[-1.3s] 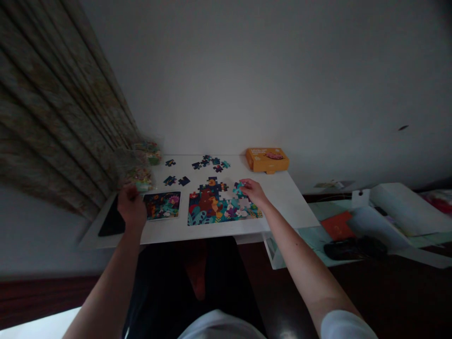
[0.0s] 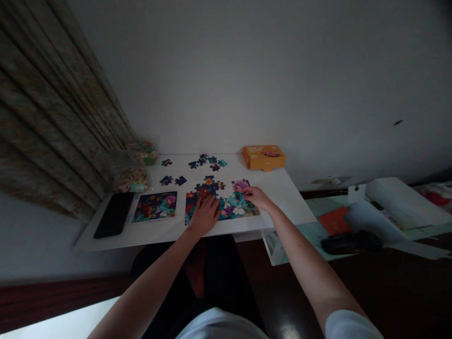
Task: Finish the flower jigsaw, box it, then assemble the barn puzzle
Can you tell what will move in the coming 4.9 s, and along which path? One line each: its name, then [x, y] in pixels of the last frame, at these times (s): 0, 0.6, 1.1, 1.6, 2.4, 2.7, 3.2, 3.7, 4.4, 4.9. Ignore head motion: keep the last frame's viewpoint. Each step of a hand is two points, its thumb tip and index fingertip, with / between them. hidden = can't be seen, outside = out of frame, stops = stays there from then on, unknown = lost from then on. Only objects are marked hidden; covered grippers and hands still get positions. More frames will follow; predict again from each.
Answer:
pink flower jigsaw piece: [239, 196] [233, 186] [230, 191] stops
dark blue jigsaw piece: [166, 180] [166, 180] [166, 180] [166, 180] [166, 180] [166, 180] [166, 180] [166, 180] [163, 183] [184, 174]
left hand: [219, 210]/[219, 202] [228, 211]/[230, 205] [228, 212]/[230, 205] [232, 206]/[233, 197] [235, 207]/[236, 196] [236, 209]/[236, 197] [217, 210]/[218, 200] [202, 215]/[205, 205] stops
right hand: [242, 198]/[239, 194] [235, 190]/[232, 185] [231, 191]/[227, 188] [241, 188]/[241, 183] [240, 190]/[240, 185] [240, 190]/[240, 185] [243, 186]/[242, 185] [187, 186]/[187, 181] [168, 190]/[164, 179] [184, 178]/[184, 173]

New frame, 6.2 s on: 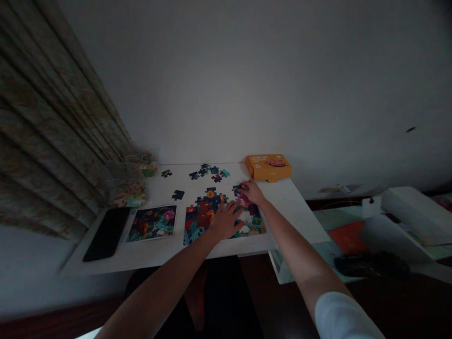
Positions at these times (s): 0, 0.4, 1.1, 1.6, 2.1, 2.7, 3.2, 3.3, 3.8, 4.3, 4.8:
navy patterned jigsaw piece: [194, 175] [194, 175] [194, 175] [194, 175] [198, 176] [217, 188] [196, 191] [198, 191] [200, 193] stops
left hand: [245, 221]/[245, 209] [244, 221]/[244, 210] [223, 202]/[227, 201] [194, 180]/[192, 172] [198, 182]/[198, 172] [214, 196]/[217, 187] [194, 197]/[198, 190] [196, 196]/[200, 190] [200, 196]/[204, 196] [211, 208]/[209, 195] [209, 209]/[210, 198]
right hand: [238, 190]/[239, 185] [242, 196]/[239, 191] [241, 203]/[241, 194] [241, 204]/[240, 196] [240, 203]/[241, 195] [243, 198]/[243, 195] [216, 223]/[218, 212] [213, 225]/[215, 213] [213, 225]/[214, 214] [213, 225]/[214, 213] [217, 200]/[215, 197]

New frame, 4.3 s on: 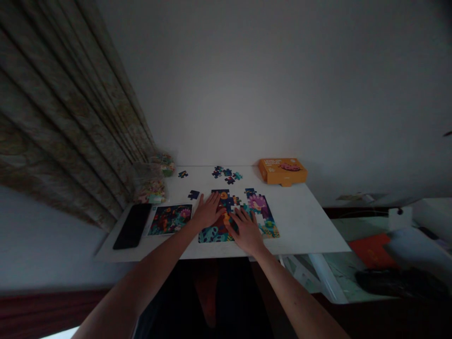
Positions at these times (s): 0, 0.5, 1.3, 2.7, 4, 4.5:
dark teal jigsaw piece: [216, 174] [216, 174] [217, 177] [235, 206] stops
left hand: [224, 209]/[223, 196] [223, 209]/[223, 199] [223, 212]/[224, 200] [233, 226]/[233, 216] [223, 222]/[227, 217] [217, 183]/[219, 177]
right hand: [227, 225]/[228, 214] [230, 202]/[228, 198] [216, 181]/[213, 174] [238, 208]/[235, 203] [258, 207]/[258, 200] [259, 207]/[261, 202]

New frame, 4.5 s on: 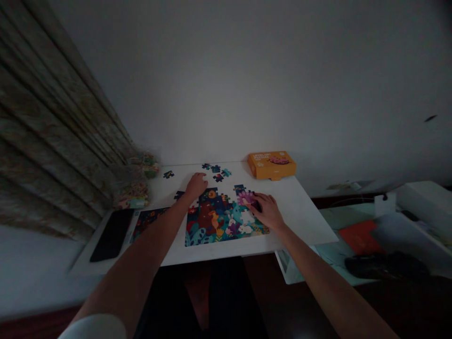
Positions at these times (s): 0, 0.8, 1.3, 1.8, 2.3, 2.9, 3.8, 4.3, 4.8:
teal patterned jigsaw piece: [206, 166] [205, 169] [202, 179] [223, 205] [236, 226] [244, 215] [233, 192] stops
left hand: [205, 182]/[207, 176] [205, 173]/[202, 168] [200, 187]/[198, 179] [226, 218]/[223, 215] [237, 230]/[235, 228] [236, 214]/[240, 211] [231, 190]/[234, 189] [229, 190]/[233, 187] [230, 192]/[234, 191]
right hand: [248, 204]/[250, 199] [248, 202]/[251, 196] [249, 203]/[252, 197] [261, 200]/[260, 201] [238, 225]/[242, 225] [242, 219]/[247, 218] [245, 218]/[243, 208] stops

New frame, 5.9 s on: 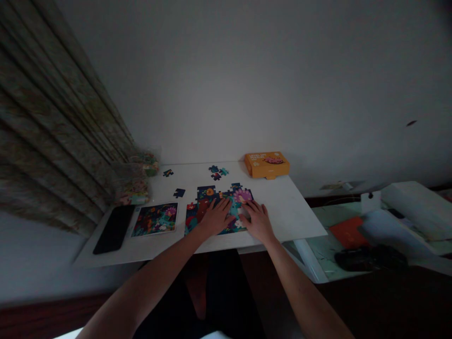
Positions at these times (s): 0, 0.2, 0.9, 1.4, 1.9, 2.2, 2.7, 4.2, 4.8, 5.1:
blue edge jigsaw piece: [213, 169] [213, 169] [212, 169] [213, 168] [242, 196] [243, 209] [251, 211] [243, 218] [243, 215] [240, 206]
left hand: [233, 216]/[233, 203] [222, 224]/[222, 210] [215, 228]/[216, 214] [214, 228]/[217, 215] [214, 227]/[216, 216] [220, 218]/[222, 216] [236, 213]/[233, 221] [241, 220]/[238, 221] [243, 223]/[241, 227] [232, 215]/[234, 216]
right hand: [241, 214]/[240, 206] [242, 213]/[241, 205] [210, 173]/[214, 167] [212, 169]/[214, 161] [238, 198]/[242, 187] [241, 214]/[243, 200] [251, 216]/[252, 208] [243, 226]/[245, 214] [245, 217]/[248, 211] [241, 207]/[243, 204]

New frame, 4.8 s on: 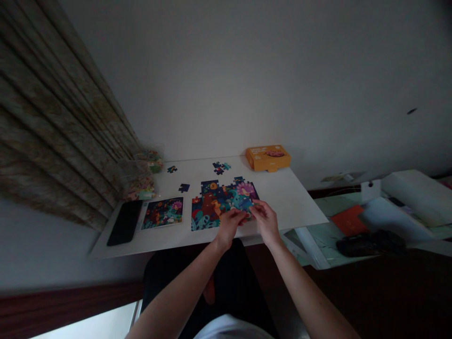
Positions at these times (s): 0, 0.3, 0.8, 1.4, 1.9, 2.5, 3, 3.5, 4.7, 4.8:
blue edge jigsaw piece: [247, 205] [243, 197] [248, 186] [247, 176] [225, 180] [222, 184] stops
left hand: [247, 212]/[246, 217] [237, 206]/[238, 207] [223, 203]/[221, 194] [223, 203]/[222, 194] [223, 203]/[221, 194] [223, 203]/[222, 194] [217, 202]/[220, 197] [217, 191]/[222, 185] [224, 170]/[218, 167] [223, 168]/[218, 166]
right hand: [249, 207]/[252, 202] [245, 198]/[246, 195] [250, 185]/[250, 183] [249, 176]/[248, 175] [227, 179]/[225, 177] [226, 181]/[223, 179] [221, 194]/[219, 187] [220, 195]/[219, 187] [223, 194]/[224, 191] [224, 194]/[224, 191]

